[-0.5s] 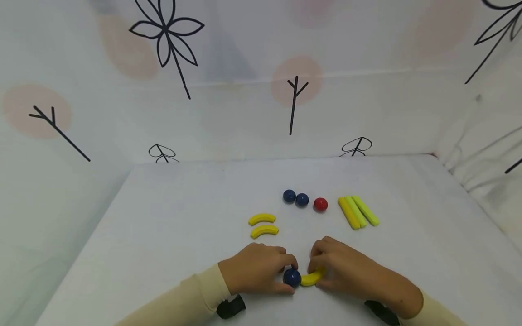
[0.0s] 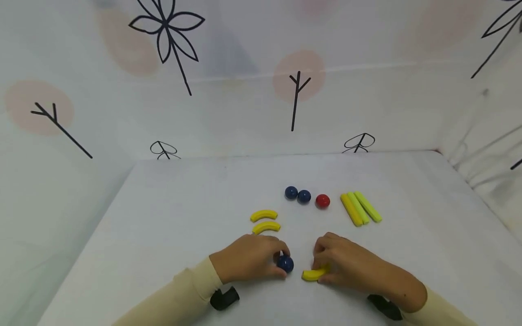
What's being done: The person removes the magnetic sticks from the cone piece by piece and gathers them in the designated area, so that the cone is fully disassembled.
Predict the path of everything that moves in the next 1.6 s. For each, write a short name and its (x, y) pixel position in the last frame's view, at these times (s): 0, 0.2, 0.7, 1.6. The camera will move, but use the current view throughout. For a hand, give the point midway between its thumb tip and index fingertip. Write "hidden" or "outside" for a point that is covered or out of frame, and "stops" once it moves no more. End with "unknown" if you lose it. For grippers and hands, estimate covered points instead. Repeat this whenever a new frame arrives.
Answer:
dark blue magnetic ball: (285, 264) (287, 233) (294, 208) (293, 212)
curved yellow magnetic stick: (314, 274) (313, 274) (312, 270) (289, 242)
left hand: (296, 267) (296, 236) (304, 211) (268, 207)
right hand: (322, 282) (322, 281) (321, 276) (293, 245)

